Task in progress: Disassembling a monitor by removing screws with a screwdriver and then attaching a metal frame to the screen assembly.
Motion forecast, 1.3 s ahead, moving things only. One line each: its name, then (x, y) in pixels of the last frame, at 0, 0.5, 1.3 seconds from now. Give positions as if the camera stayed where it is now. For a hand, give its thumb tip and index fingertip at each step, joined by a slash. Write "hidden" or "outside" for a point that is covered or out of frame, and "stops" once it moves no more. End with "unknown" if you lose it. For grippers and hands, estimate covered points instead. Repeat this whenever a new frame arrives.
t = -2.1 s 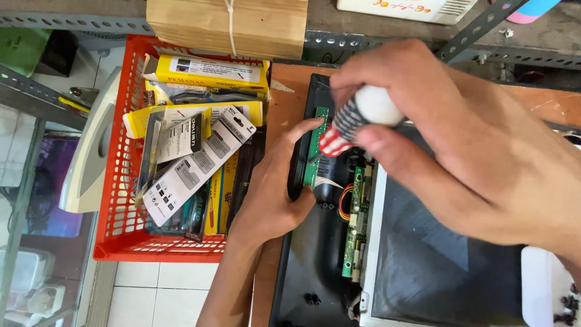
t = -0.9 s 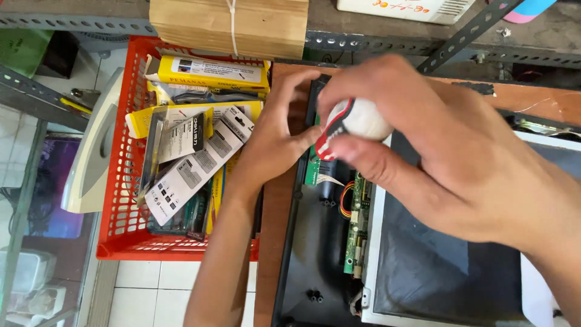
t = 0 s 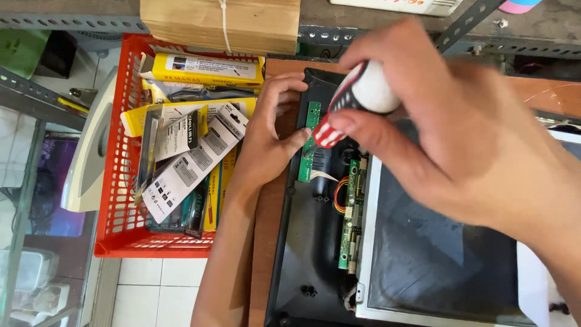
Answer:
right hand: (343, 122)/(359, 66) (358, 99)/(348, 66) (323, 119)/(353, 76)

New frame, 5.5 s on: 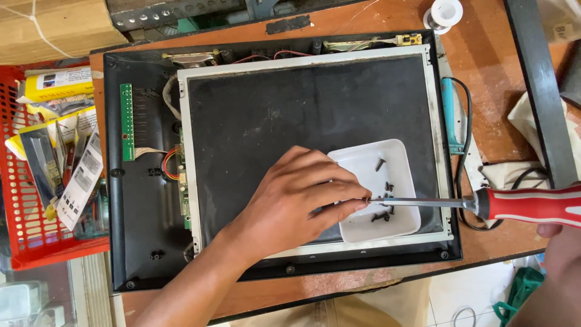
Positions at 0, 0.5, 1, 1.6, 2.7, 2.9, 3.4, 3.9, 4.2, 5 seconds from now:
red, white and black screwdriver: (517, 205) (514, 202) (504, 204) (474, 168) (242, 35) (198, 16) (156, 10) (138, 17) (117, 19) (31, 21)
small screw: (368, 200) (356, 198) (357, 194) (335, 162) (153, 102) (133, 87) (109, 79) (98, 77) (83, 77) (28, 68)
left hand: (365, 202)/(366, 195) (352, 199)/(356, 199) (352, 193)/(353, 194) (324, 154)/(323, 161) (118, 85)/(106, 46) (137, 108)/(113, 57) (127, 102)/(109, 60) (122, 101)/(107, 70) stops
right hand: (551, 209)/(555, 209) (548, 202)/(563, 195) (567, 210)/(548, 204) (558, 171)/(514, 170) (284, 0)/outside outside outside outside outside (25, 14)/outside

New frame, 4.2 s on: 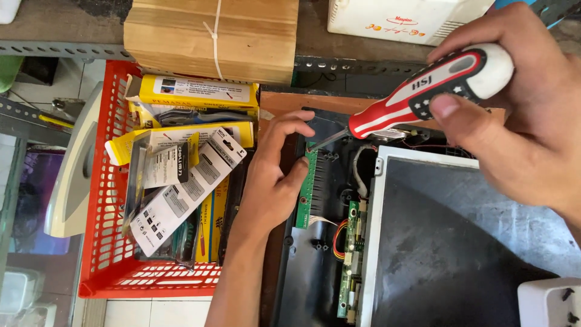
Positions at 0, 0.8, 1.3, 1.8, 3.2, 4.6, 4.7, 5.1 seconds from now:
red, white and black screwdriver: (390, 113) (345, 114) (348, 118) (334, 112) (335, 134) (323, 145) (326, 153) (329, 163)
small screw: (309, 151) (309, 156) (314, 165) hidden hidden hidden hidden hidden
left hand: (301, 165)/(311, 138) (301, 165)/(310, 139) (301, 166)/(315, 129) (304, 163)/(316, 129) (315, 145)/(326, 145) (303, 149)/(315, 129) (303, 150)/(318, 133) (308, 148)/(326, 135)
right hand: (439, 95)/(444, 58) (349, 109)/(355, 34) (377, 105)/(335, 37) (333, 78)/(337, 31) (350, 107)/(322, 60) (277, 108)/(336, 72) (289, 101)/(329, 69) (343, 127)/(278, 87)

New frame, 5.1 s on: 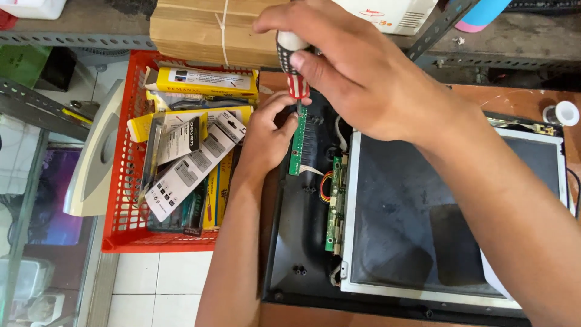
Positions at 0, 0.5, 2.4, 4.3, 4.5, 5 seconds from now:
red, white and black screwdriver: (298, 82) (302, 78) (315, 72) outside outside outside
black plastic monitor casing: (418, 204) (418, 204) (418, 204) (418, 204) (418, 204) (410, 194)
left hand: (296, 116)/(309, 103) (293, 119)/(311, 100) (294, 123)/(309, 100) (280, 120)/(293, 104) (286, 200)/(300, 190) (317, 263)/(314, 258)
right hand: (304, 53)/(263, 28) (291, 51)/(276, 17) (319, 48)/(316, 26) outside outside (569, 282)/outside

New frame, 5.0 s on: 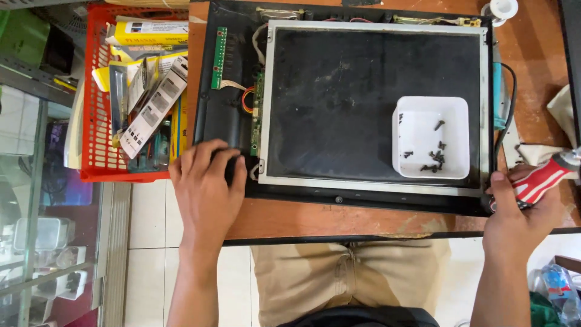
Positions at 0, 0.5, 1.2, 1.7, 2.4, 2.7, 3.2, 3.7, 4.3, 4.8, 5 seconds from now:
red, white and black screwdriver: (546, 176) (531, 177) (540, 170) (510, 156) (504, 156) (494, 148) (506, 145) (505, 146) (495, 161) (511, 165) (521, 166)
silver-edged LCD panel: (374, 104) (374, 104) (374, 104) (372, 102) (370, 102) (369, 102) (365, 102) (351, 105) (353, 101) stops
left hand: (239, 158)/(237, 156) (251, 147)/(248, 142) (244, 157)/(246, 152) (272, 170)/(257, 153) (249, 119)/(252, 107) (255, 72)/(260, 62) (262, 62)/(262, 54) (248, 70)/(242, 63) (269, 140)/(262, 110) (265, 138)/(268, 117) (287, 172)/(284, 139)
right hand: (500, 171)/(512, 174) (498, 166)/(510, 175) (508, 157)/(524, 165) (487, 160)/(497, 157) (480, 166)/(494, 152) (475, 165)/(491, 180) (479, 159)/(485, 147) (474, 157)/(475, 146) (466, 167)/(476, 160) (477, 175)/(474, 166) (476, 181)/(486, 176)

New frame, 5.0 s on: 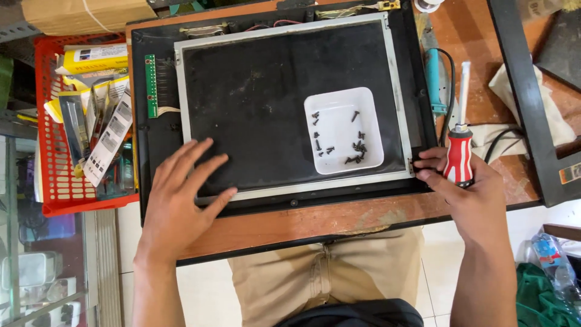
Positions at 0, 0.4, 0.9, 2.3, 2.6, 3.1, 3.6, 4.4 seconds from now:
red, white and black screwdriver: (459, 153) (434, 158) (446, 160) (496, 143) (500, 142) (500, 147) (484, 116) outside
long flat metal bracket: (448, 100) (448, 100) (448, 100) (448, 100) (448, 100) (448, 100) (455, 114) (550, 79)
left hand: (233, 187)/(224, 156) (232, 189)/(232, 179) (237, 197)/(231, 177) (308, 182)/(307, 183) (353, 196)/(358, 191) (329, 198)/(335, 202) (326, 195)/(334, 199) (319, 211)/(326, 214)
right hand: (421, 172)/(430, 166) (403, 170)/(409, 156) (415, 165)/(424, 168) (474, 159)/(483, 136) (477, 159)/(481, 147) (472, 142)/(485, 164) (459, 139)/(476, 130) (545, 125)/outside

